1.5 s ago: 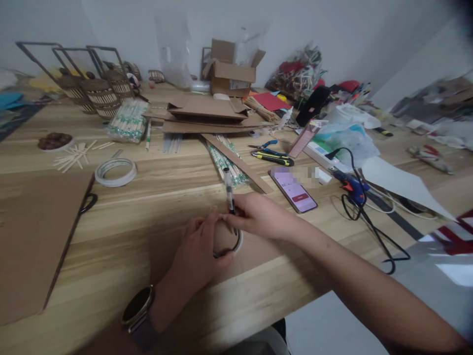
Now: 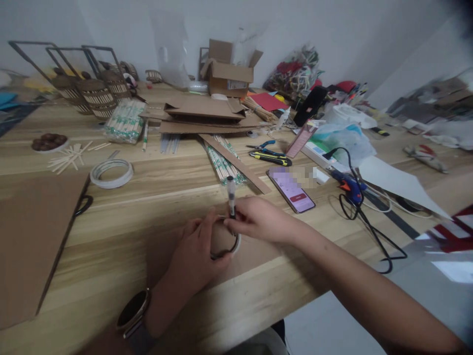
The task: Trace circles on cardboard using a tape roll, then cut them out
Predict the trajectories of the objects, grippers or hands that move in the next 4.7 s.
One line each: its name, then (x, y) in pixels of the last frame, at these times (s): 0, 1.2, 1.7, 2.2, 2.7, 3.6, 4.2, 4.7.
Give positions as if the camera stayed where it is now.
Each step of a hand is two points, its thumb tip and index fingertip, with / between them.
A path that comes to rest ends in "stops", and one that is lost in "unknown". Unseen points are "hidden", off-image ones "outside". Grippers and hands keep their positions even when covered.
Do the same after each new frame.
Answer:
black and clear pen: (231, 201) (260, 201) (251, 230) (269, 230) (250, 234) (248, 240) (246, 235) (241, 230)
right hand: (227, 222)/(233, 224) (233, 212)/(232, 214) (228, 236)/(222, 239) (243, 226)/(237, 231) (227, 230)/(222, 232) (224, 239)/(219, 242) (225, 238)/(223, 244) (223, 235)/(224, 242)

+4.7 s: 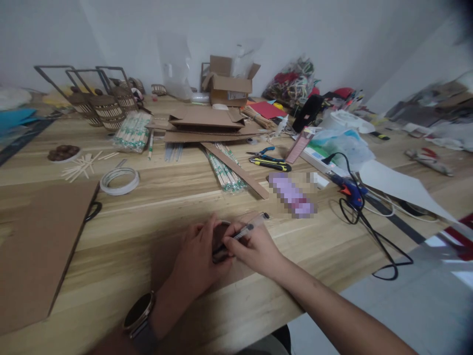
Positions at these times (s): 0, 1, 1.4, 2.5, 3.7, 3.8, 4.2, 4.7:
black and clear pen: (242, 234) (240, 228) (235, 224) (229, 215) (259, 222) (255, 226) (248, 227) (256, 240)
right hand: (224, 239)/(226, 246) (225, 236)/(229, 245) (225, 232)/(230, 241) (228, 231)/(230, 239) (239, 227)/(233, 229) (238, 231)/(231, 233) (231, 232)/(223, 232) (235, 237)/(229, 238)

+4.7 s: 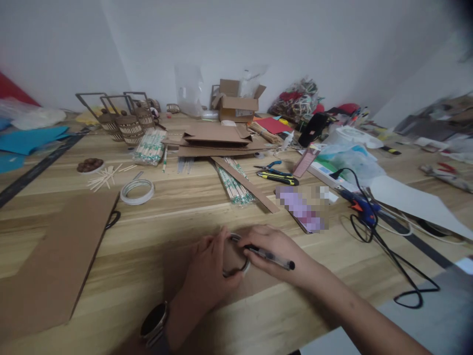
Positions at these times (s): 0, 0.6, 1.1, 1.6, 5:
black and clear pen: (266, 255) (278, 232) (248, 236) (299, 233) (252, 216)
thin tape roll: (234, 255) (235, 256) (234, 256) (236, 255) (189, 216)
black scissors: (112, 220) (112, 220) (112, 220) (112, 220) (66, 228)
left hand: (232, 270)/(230, 229) (233, 271)/(230, 229) (232, 269)/(227, 229) (230, 277)/(229, 277) unknown
right hand: (246, 251)/(239, 252) (253, 238)/(253, 246) (244, 247)/(250, 256) (275, 220)/(267, 218) (91, 235)/(91, 226)

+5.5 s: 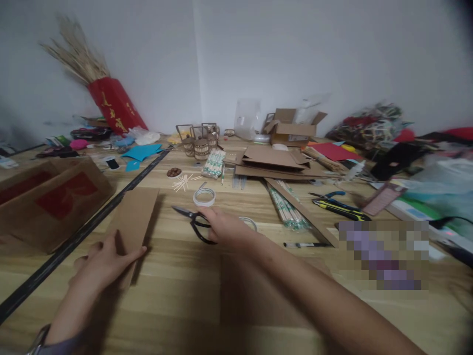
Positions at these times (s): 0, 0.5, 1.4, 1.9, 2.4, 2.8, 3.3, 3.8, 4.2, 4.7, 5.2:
cardboard sheet with traced circles: (279, 290) (279, 290) (308, 322) (307, 219) (260, 217) (264, 229) (283, 251) (269, 235) (262, 229) (260, 229) (257, 229)
black scissors: (197, 221) (383, 321) (345, 282) (349, 262) (332, 281) (329, 273) (327, 268) (331, 272) (327, 267) stops
long plain cardboard piece: (132, 229) (154, 231) stops
right hand: (213, 231)/(197, 214) (357, 315)/(349, 278) (321, 298)/(314, 269) (320, 241)/(319, 221) (322, 268)/(299, 262) (324, 266)/(292, 260) (341, 281)/(303, 272) (335, 276)/(302, 272) (330, 263)/(294, 262) (321, 265)/(292, 265) (319, 266)/(289, 262)

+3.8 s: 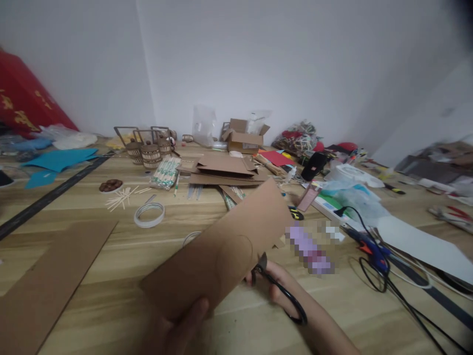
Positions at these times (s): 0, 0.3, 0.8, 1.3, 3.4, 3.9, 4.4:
cardboard sheet with traced circles: (220, 250) (214, 244) (212, 244) (210, 244) hidden hidden (226, 267)
left hand: (201, 291)/(200, 299) (196, 282)/(193, 283) (198, 283)/(193, 284) (195, 281)/(192, 284) unknown
right hand: (274, 287)/(251, 284) (270, 273)/(243, 276) (264, 277)/(243, 278) (262, 277)/(240, 275) (275, 285)/(250, 294) (273, 284)/(255, 300) (254, 286)/(255, 301)

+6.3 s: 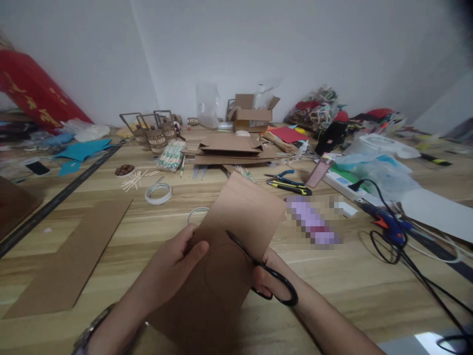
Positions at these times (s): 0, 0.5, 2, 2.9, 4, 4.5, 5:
cardboard sheet with traced circles: (222, 264) (159, 194) (177, 201) (184, 205) (191, 208) (192, 209) (194, 210)
black scissors: (262, 267) (253, 260) (226, 272) (223, 273) hidden (230, 275) (235, 273)
left hand: (207, 240)/(207, 248) (132, 193)/(143, 192) (157, 211)/(172, 214) (166, 215)/(179, 228) (174, 220)/(186, 227) unknown
right hand: (248, 271)/(224, 256) (244, 265)/(226, 258) (201, 291)/(207, 280) (207, 284)/(214, 288) unknown

